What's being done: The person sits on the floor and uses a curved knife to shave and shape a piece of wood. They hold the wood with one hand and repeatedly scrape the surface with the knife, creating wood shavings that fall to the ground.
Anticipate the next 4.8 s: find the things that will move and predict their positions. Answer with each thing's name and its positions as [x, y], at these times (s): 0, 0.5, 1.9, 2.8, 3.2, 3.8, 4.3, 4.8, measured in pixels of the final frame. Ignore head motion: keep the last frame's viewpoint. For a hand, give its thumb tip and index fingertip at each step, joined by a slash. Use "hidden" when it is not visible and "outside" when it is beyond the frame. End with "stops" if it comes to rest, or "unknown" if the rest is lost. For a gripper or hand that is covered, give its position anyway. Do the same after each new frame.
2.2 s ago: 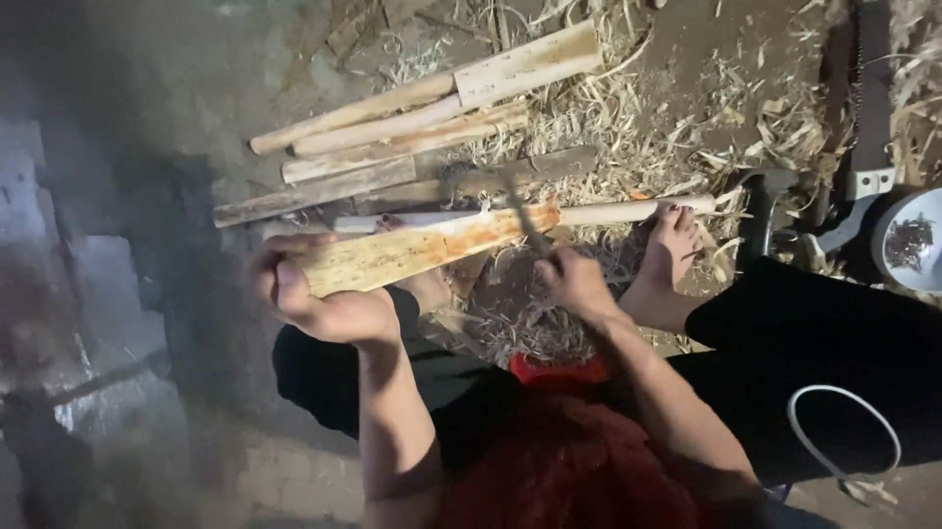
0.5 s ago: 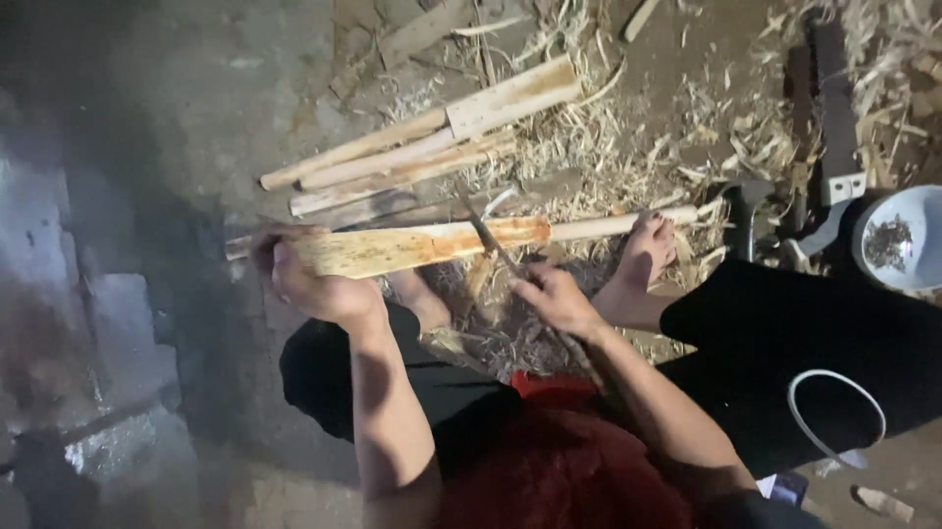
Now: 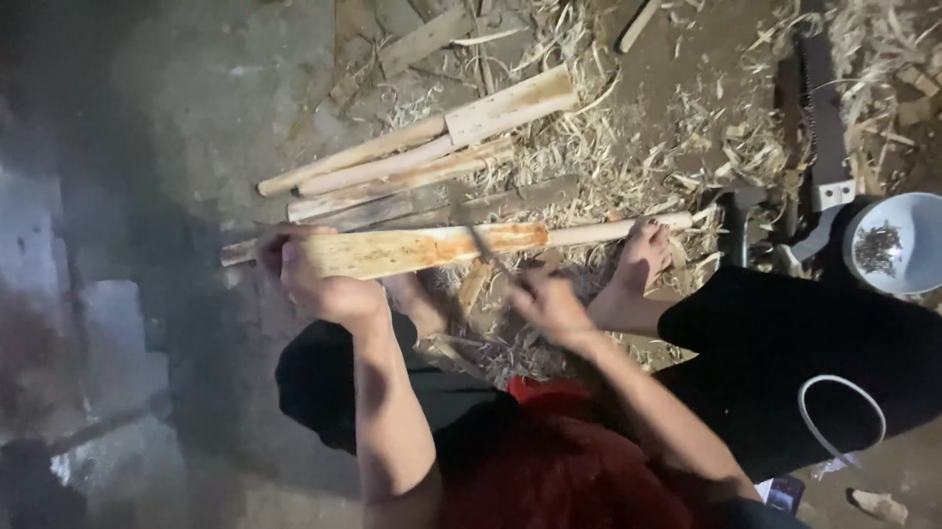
curved knife with wooden handle: [514, 278] [512, 282] [472, 328] [478, 313] [459, 327] [473, 310] [500, 297] [506, 286]
left hand: [288, 236]/[310, 237] [302, 253]/[342, 250] [280, 283]/[287, 269] [285, 278]/[296, 271] [278, 275]/[287, 264] [282, 279]/[300, 267] [285, 275]/[291, 268] [266, 279]/[289, 273]
right hand: [510, 297]/[521, 300] [506, 303]/[517, 294] [474, 350]/[487, 352] [481, 336]/[490, 332] [473, 357]/[486, 345] [478, 335]/[488, 331] [495, 320]/[508, 319] [497, 303]/[511, 309]

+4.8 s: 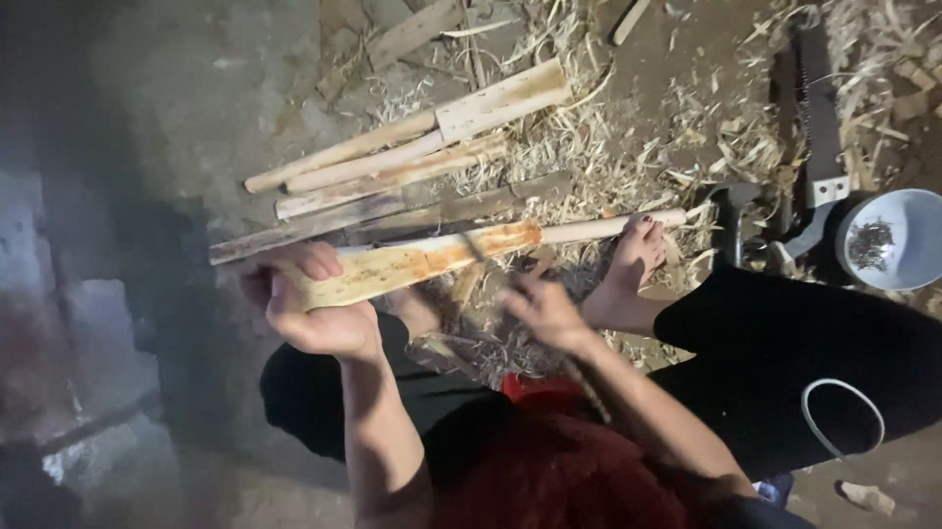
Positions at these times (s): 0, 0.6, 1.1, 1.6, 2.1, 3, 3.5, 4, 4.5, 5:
curved knife with wooden handle: [509, 285] [488, 301] [511, 287] [474, 309] [503, 285] [510, 288] [500, 287] [517, 278] [510, 286] [505, 285]
left hand: [269, 282]/[292, 276] [283, 276]/[288, 260] [285, 270]/[293, 269] [277, 277]/[292, 278] [273, 267]/[291, 269] [276, 253]/[281, 248] [280, 244]/[285, 244] [277, 267]/[290, 257] [280, 272]/[297, 262] [269, 265]/[287, 261]
right hand: [501, 302]/[515, 308] [486, 322]/[498, 316] [507, 298]/[520, 312] [478, 340]/[489, 337] [497, 308]/[503, 299] [504, 309]/[513, 308] [498, 308]/[510, 306] [509, 297]/[524, 296] [505, 310]/[515, 312] [500, 306]/[512, 309]

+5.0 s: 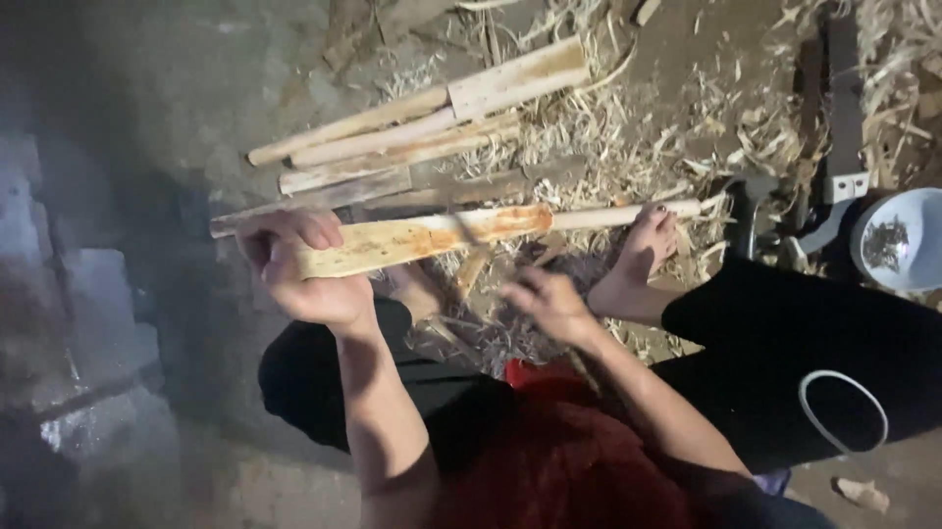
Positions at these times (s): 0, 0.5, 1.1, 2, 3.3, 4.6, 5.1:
pale wood piece with orange patches: [417, 238] [416, 233] [422, 238] [421, 277] [567, 243] [396, 276] [412, 276]
curved knife with wooden handle: [508, 273] [520, 263] [532, 262] [560, 258] [581, 266] [569, 258] [566, 257]
left hand: [270, 245]/[289, 241] [266, 231]/[274, 225] [276, 239]/[290, 236] [293, 325]/[313, 308] [558, 281]/[544, 237] [393, 279]/[357, 275] [414, 273]/[377, 275]
right hand: [502, 294]/[513, 298] [517, 280]/[533, 285] [530, 275]/[543, 277] [554, 276]/[572, 240] [574, 230]/[562, 248] [563, 272]/[575, 266] [559, 278]/[562, 270]

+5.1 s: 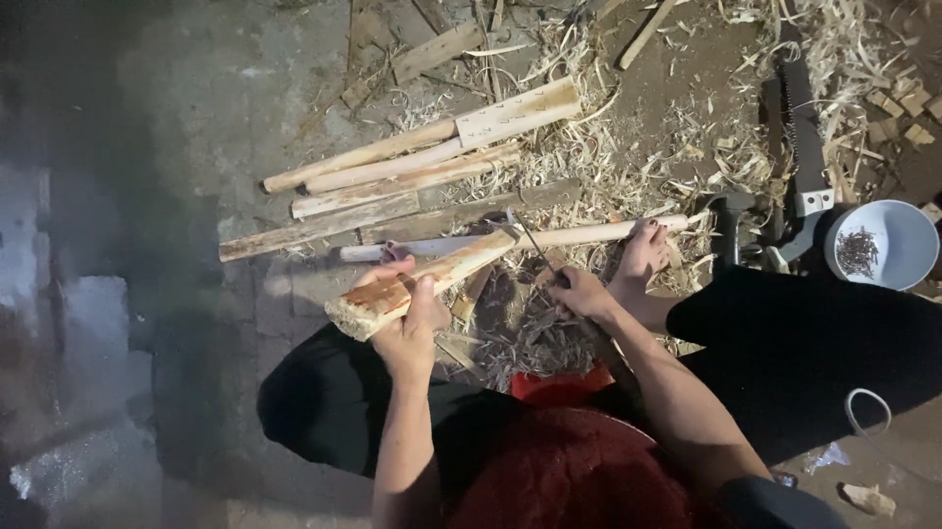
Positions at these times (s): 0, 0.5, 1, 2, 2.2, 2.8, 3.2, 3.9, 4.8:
pale wood piece with orange patches: [427, 279] [417, 279] [419, 273] [396, 270] [390, 275] [393, 281] [392, 280] [381, 271] [378, 267]
curved knife with wooden handle: [558, 276] [551, 287] [485, 326] [476, 330] [478, 316] [487, 305] [482, 316] [473, 318] [478, 311]
left hand: [429, 276]/[394, 279] [397, 270]/[362, 276] [335, 306]/[313, 292] [298, 276]/[321, 302] [279, 280]/[298, 299] [287, 283]/[271, 301] [287, 277]/[266, 292] [286, 267]/[276, 272] [287, 262]/[274, 276]
right hand: [552, 295]/[554, 289] [544, 268]/[539, 298] [501, 323]/[499, 349] [493, 338]/[488, 355] [482, 317]/[469, 300] [491, 312]/[493, 324] [492, 319]/[484, 320] [483, 312]/[477, 333] [489, 311]/[479, 325]

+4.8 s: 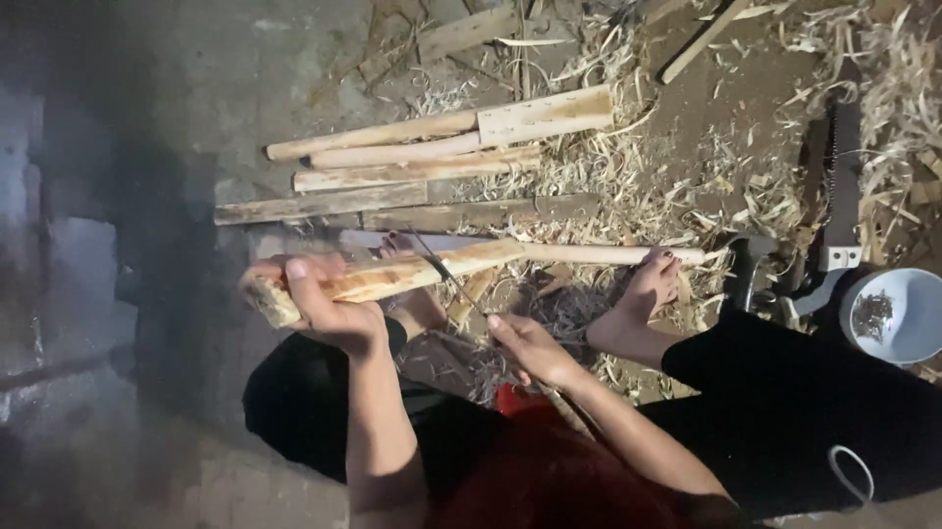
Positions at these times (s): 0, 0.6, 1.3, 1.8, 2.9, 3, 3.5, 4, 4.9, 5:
curved knife with wooden handle: [486, 317] [491, 316] [488, 317] [479, 329] [478, 323] [507, 300] [513, 307] [484, 330] [495, 309] [496, 311]
left hand: [296, 262]/[280, 274] [294, 257]/[280, 273] [289, 256]/[282, 274] [301, 252]/[298, 268] [284, 244]/[274, 260] [294, 246]/[291, 274] [303, 243]/[319, 282] [295, 249]/[280, 268] [286, 251]/[268, 264] [286, 251]/[271, 264]
right hand: [497, 321]/[484, 332] [499, 320]/[494, 345] [495, 322]/[489, 334] [483, 338]/[487, 347] [488, 331]/[489, 338] [512, 306]/[510, 328] [509, 318]/[518, 339] [490, 332]/[487, 343] [492, 317]/[502, 321] [491, 324]/[503, 330]

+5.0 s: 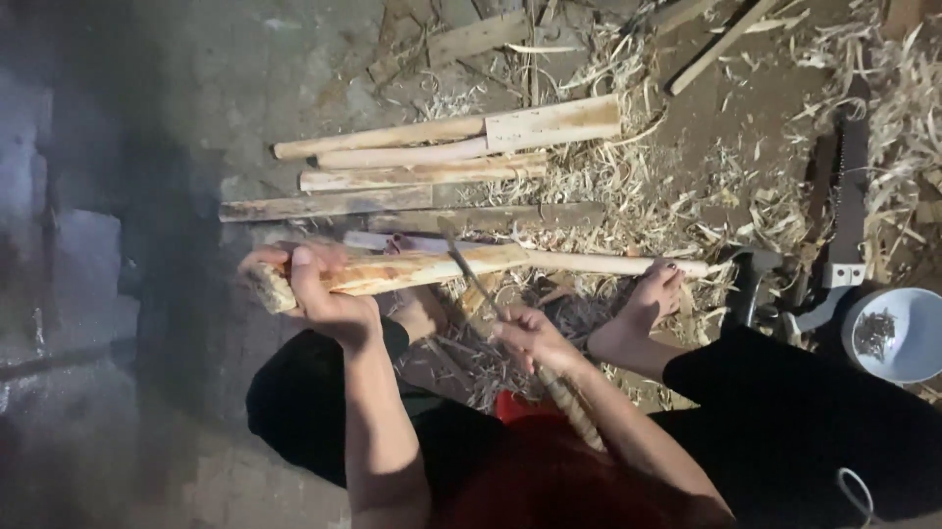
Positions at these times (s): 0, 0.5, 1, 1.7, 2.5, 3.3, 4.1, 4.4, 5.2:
curved knife with wooden handle: [500, 316] [480, 339] [494, 319] [498, 316] [502, 311] [516, 309] [485, 320] [484, 315] [476, 340]
left hand: [298, 252]/[282, 263] [313, 253]/[289, 265] [286, 259]/[268, 268] [295, 246]/[280, 258] [285, 241]/[262, 247] [296, 235]/[298, 267] [315, 235]/[323, 261] [297, 238]/[308, 258] [304, 228]/[314, 261]
right hand: [495, 328]/[507, 335] [477, 362]/[487, 354] [487, 335]/[500, 336] [495, 329]/[506, 330] [498, 323]/[507, 323] [508, 316]/[514, 317] [485, 333]/[496, 335] [485, 328]/[494, 328] [477, 361]/[486, 352]

